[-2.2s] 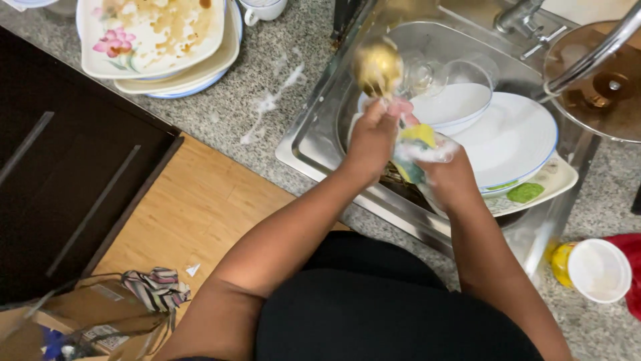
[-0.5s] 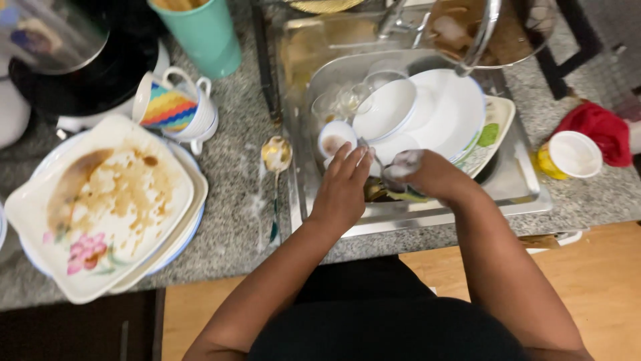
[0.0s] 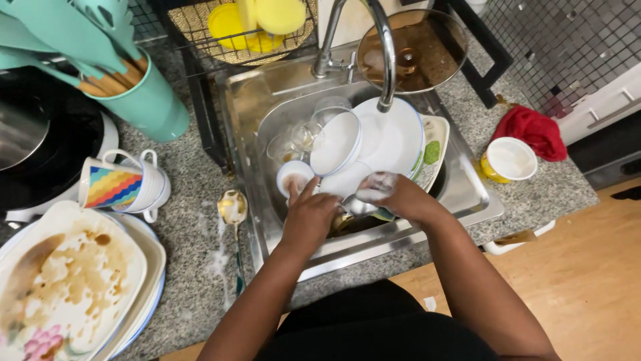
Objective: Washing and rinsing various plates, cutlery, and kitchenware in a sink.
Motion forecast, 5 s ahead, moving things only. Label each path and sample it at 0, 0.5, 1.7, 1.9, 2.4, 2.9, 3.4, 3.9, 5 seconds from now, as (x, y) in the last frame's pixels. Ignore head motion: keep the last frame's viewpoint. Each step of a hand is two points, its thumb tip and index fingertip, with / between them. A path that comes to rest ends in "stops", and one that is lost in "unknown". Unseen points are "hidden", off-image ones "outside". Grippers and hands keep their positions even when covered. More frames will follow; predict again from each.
yellow and green sponge: (375, 196) (406, 162) (412, 157) (412, 152) (395, 171) (377, 150) (350, 175) (353, 175) (354, 181)
silver spoon: (351, 207) (357, 189) (400, 182) (378, 179) (378, 181) (371, 186) (341, 166) (333, 168) (328, 163)
left hand: (336, 210)/(341, 200) (367, 199)/(364, 204) (415, 193)/(413, 191) (394, 187)/(393, 184) (399, 196)/(401, 191) (388, 195)/(384, 186) (349, 196)/(346, 193) (334, 157)/(340, 148) (324, 138)/(344, 143)
right hand: (368, 206)/(362, 194) (393, 168)/(396, 138) (420, 156)/(408, 153) (416, 152)/(406, 149) (402, 173)/(391, 151) (380, 154)/(371, 147) (358, 170)/(346, 166) (361, 183)/(360, 174) (355, 188)/(349, 179)

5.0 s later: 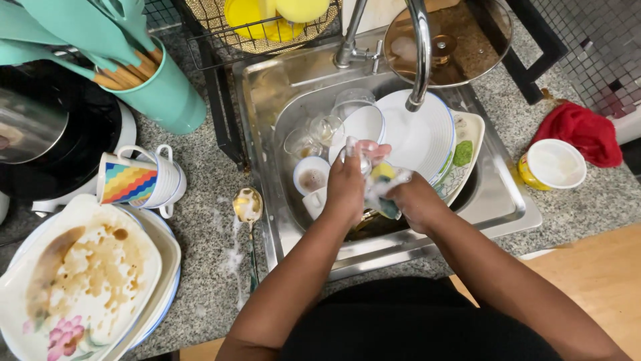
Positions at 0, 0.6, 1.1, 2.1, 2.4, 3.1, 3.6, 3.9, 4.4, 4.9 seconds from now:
yellow and green sponge: (382, 188) (396, 190) (409, 164) (366, 185) (342, 180) (362, 184) (399, 189) stops
silver spoon: (353, 165) (329, 138) (391, 194) (351, 210) (280, 205) (249, 239) stops
left hand: (351, 142)/(373, 148) (338, 145)/(345, 141) (391, 203)/(391, 200) (351, 224)/(349, 219) (281, 224)/(279, 214) (300, 223)/(296, 202) (372, 221)/(363, 213) (374, 231)/(371, 230) (371, 232)/(369, 229) (364, 228)/(362, 227)
right hand: (383, 196)/(376, 184) (396, 195)/(391, 183) (410, 173)/(403, 150) (369, 189)/(360, 166) (342, 183)/(338, 160) (362, 185)/(361, 169) (402, 188)/(402, 181) stops

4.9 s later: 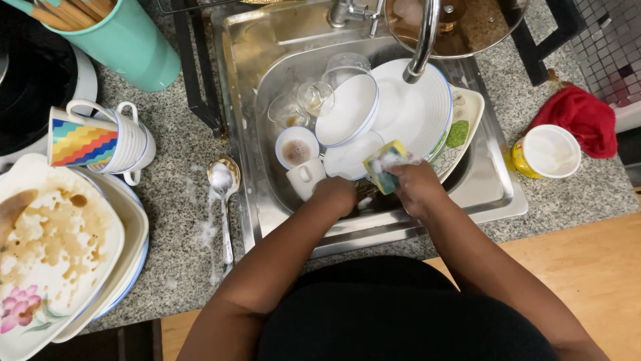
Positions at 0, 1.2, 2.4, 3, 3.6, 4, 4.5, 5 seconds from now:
yellow and green sponge: (386, 165) (384, 170) (394, 141) (418, 135) (403, 150) (398, 154) (406, 155) (442, 129)
bunch of spoons and a fork: (359, 195) (365, 125) (349, 138) (381, 152) (379, 151) (376, 147) (388, 153) (386, 158)
left hand: (346, 202)/(343, 201) (342, 135)/(346, 125) (354, 152)/(354, 141) (376, 171)/(383, 165) (371, 173)/(371, 162) (371, 168)/(373, 165) (378, 175)/(378, 171) (380, 172)/(381, 168)
right hand: (389, 164)/(388, 157) (380, 174)/(375, 163) (396, 140)/(391, 132) (412, 139)/(420, 120) (400, 149)/(412, 129) (397, 151)/(402, 140) (400, 144)/(411, 138) (420, 124)/(429, 122)

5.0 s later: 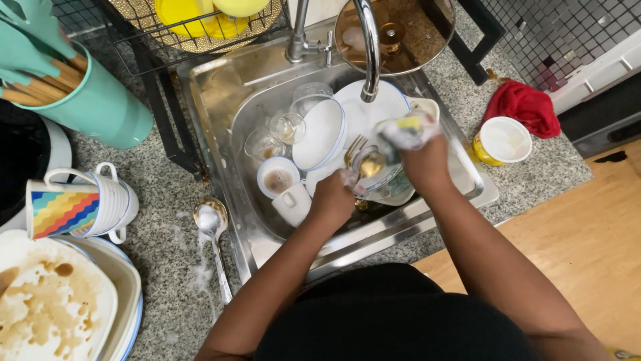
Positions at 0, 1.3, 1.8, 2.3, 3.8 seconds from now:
yellow and green sponge: (404, 132) (387, 158) (399, 156) (412, 143) (354, 188)
bunch of spoons and a fork: (359, 168) (362, 182) (359, 161) (360, 168) (324, 152)
left hand: (356, 183)/(356, 179) (361, 181)/(365, 178) (357, 173)/(360, 173) (356, 177)/(356, 183) (332, 161)/(340, 156)
right hand: (382, 131)/(391, 128) (381, 146)/(380, 139) (405, 140)/(399, 131) (407, 131)/(408, 125) (344, 185)/(347, 172)

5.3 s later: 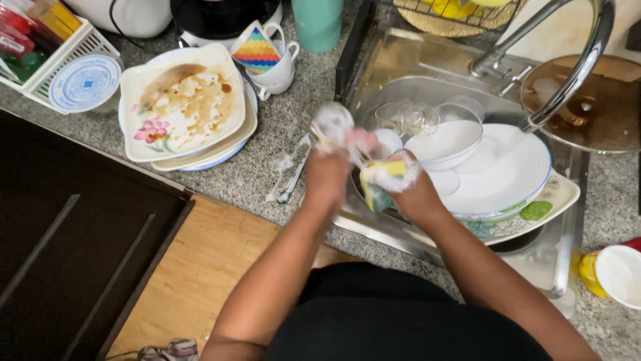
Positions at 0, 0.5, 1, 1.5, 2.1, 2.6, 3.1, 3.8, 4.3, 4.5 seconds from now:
yellow and green sponge: (384, 183) (390, 189) (419, 186) (478, 206) (467, 203) (465, 211) (466, 210) (461, 208) stops
bunch of spoons and a fork: (339, 138) (303, 125) (293, 144) (290, 153) stops
bunch of gold cutlery: (423, 214) (423, 214) (423, 214) (423, 214) (429, 222) (427, 229) (421, 216) (421, 230) (415, 224) (422, 224)
left hand: (348, 147)/(357, 135) (303, 128)/(300, 124) (304, 145)/(295, 126) (423, 229)/(417, 225) (415, 230)/(416, 220) (423, 224)/(426, 215) (411, 216)/(411, 212) (400, 232)/(396, 230) (404, 226)/(398, 224) (408, 224)/(402, 221)
right hand: (375, 178)/(386, 168) (382, 181)/(392, 173) (410, 177)/(418, 169) (476, 196)/(486, 189) (469, 195)/(475, 189) (467, 204)/(477, 199) (469, 203)/(476, 196) (463, 200)/(467, 194) stops

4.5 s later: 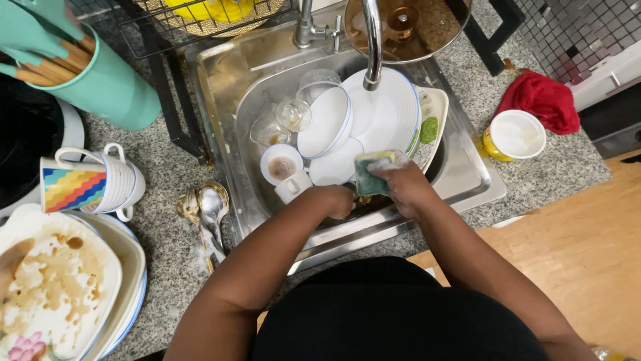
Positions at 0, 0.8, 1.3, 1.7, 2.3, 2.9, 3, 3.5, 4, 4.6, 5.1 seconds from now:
yellow and green sponge: (375, 173) (385, 146) (386, 149) (379, 135) (376, 161) (371, 158) (375, 160) (359, 187) (387, 195) (404, 187) (396, 192)
bunch of gold cutlery: (359, 201) (331, 146) (361, 146) (354, 148) (350, 154) (345, 147) (348, 152) (305, 162) (271, 172) (330, 174) (249, 226)
left hand: (349, 210)/(343, 209) (314, 174)/(317, 175) (357, 171)/(364, 172) (352, 164)/(348, 165) (354, 175)/(358, 162) (349, 172)/(349, 168) (347, 173)/(347, 170) (325, 172)/(329, 170) (300, 174)/(305, 173) (362, 190)/(364, 186) (289, 230)/(290, 230)
right hand: (372, 166)/(370, 161) (393, 138)/(388, 132) (380, 147)/(380, 123) (381, 137)/(380, 122) (377, 154)/(372, 148) (374, 161)/(371, 149) (375, 162)/(371, 145) (355, 185)/(345, 171) (381, 195)/(371, 188) (403, 188)/(384, 174) (393, 194)/(374, 180)

